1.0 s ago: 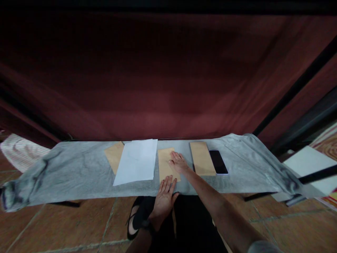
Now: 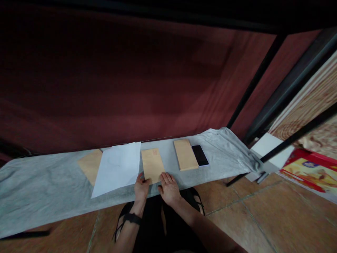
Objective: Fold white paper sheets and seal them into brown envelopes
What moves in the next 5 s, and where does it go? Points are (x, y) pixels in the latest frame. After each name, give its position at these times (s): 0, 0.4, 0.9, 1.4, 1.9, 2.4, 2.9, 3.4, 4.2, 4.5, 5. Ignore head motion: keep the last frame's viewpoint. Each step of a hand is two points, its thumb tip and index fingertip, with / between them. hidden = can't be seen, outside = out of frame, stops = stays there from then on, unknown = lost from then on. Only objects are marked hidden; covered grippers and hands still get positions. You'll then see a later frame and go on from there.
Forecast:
brown envelope: (153, 166) (172, 148) (186, 155) stops
white paper sheet: (117, 168) (117, 168) (117, 168) (117, 168) (117, 167) (122, 167) (128, 168) (159, 170) (159, 166) stops
left hand: (151, 176)/(147, 170) (164, 172)/(166, 170) (162, 186)/(165, 184) (159, 186)/(162, 184) (140, 182)/(136, 174) (134, 185)/(131, 180) (132, 188)/(137, 183) (165, 194)/(168, 192) (153, 182)/(153, 174) (152, 180)/(153, 171) (157, 180)/(156, 170)
right hand: (158, 187)/(159, 176) (179, 163)/(176, 166) (187, 164)/(188, 170) (187, 164)/(184, 170) (179, 172)/(178, 176) (176, 178)/(174, 179) (176, 177)/(174, 180) (174, 174)/(173, 176) (174, 170)/(172, 167) (175, 171)/(174, 165) (159, 177)/(159, 168)

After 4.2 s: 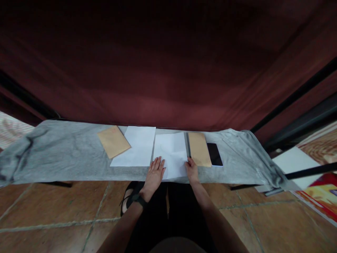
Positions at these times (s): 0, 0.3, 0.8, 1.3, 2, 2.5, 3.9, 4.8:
white paper sheet: (171, 155) (171, 153) (171, 153) (171, 151) (169, 155) (170, 153) (168, 169) (169, 157)
left hand: (164, 169)/(164, 161) (163, 166)/(165, 158) (167, 168)/(168, 158) (170, 155)/(170, 146) (166, 140)/(163, 135) (166, 164)/(164, 154) (150, 188)/(154, 184) (152, 166)/(150, 158)
right hand: (186, 163)/(184, 159) (187, 163)/(185, 157) (170, 165)/(170, 157) (173, 153)/(173, 146) (174, 138)/(179, 134) (173, 166)/(174, 156) (191, 181)/(187, 178) (185, 165)/(184, 167)

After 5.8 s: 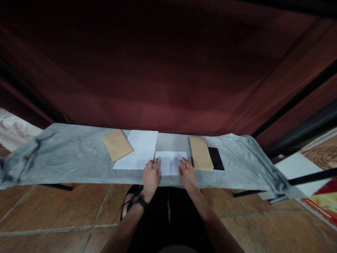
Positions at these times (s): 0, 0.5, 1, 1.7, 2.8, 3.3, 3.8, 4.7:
left hand: (157, 168)/(159, 158) (170, 169)/(167, 160) (170, 163)/(169, 155) (168, 160)/(164, 152) (168, 183)/(168, 171) (164, 185)/(162, 174) (170, 167)/(171, 160) (169, 175)/(169, 165)
right hand: (181, 167)/(180, 160) (173, 166)/(176, 158) (175, 162)/(177, 155) (174, 158)/(180, 151) (178, 184)/(179, 171) (190, 191)/(189, 178) (172, 167)/(172, 161) (180, 156)/(178, 156)

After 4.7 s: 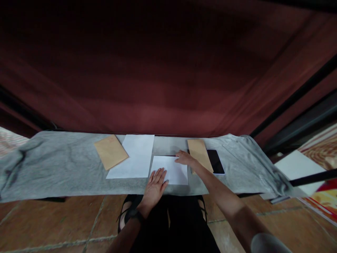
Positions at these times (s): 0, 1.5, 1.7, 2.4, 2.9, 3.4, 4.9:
left hand: (167, 183)/(167, 172) (162, 179)/(160, 178) (161, 176)/(157, 172) (156, 177)/(153, 169) (176, 175)/(174, 165) (172, 167)/(173, 159) (171, 178)/(174, 169)
right hand: (177, 161)/(176, 161) (184, 171)/(184, 170) (185, 171)/(185, 165) (172, 179)/(170, 171) (179, 180)/(177, 170) (172, 165)/(172, 158) (177, 178)/(176, 168)

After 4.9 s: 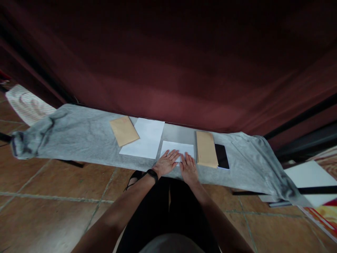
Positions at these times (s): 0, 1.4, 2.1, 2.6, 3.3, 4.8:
left hand: (177, 163)/(180, 155) (178, 158)/(180, 151) (174, 152)/(170, 143) (179, 166)/(179, 155) (174, 168)/(171, 155) (174, 158)/(174, 149)
right hand: (181, 164)/(182, 155) (180, 157)/(180, 151) (181, 152)/(186, 145) (180, 156)/(181, 149) (182, 169)/(187, 159) (180, 160)/(185, 152)

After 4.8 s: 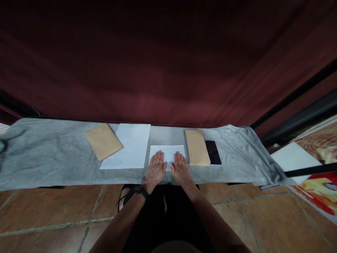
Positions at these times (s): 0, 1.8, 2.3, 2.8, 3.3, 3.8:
left hand: (164, 164)/(163, 154) (165, 166)/(161, 156) (164, 166)/(161, 155) (158, 171)/(153, 160) (168, 183)/(167, 169) (163, 182)/(159, 169)
right hand: (170, 165)/(175, 155) (176, 137)/(178, 133) (169, 155)/(169, 148) (172, 168)/(177, 157) (174, 179)/(174, 167) (179, 181)/(181, 168)

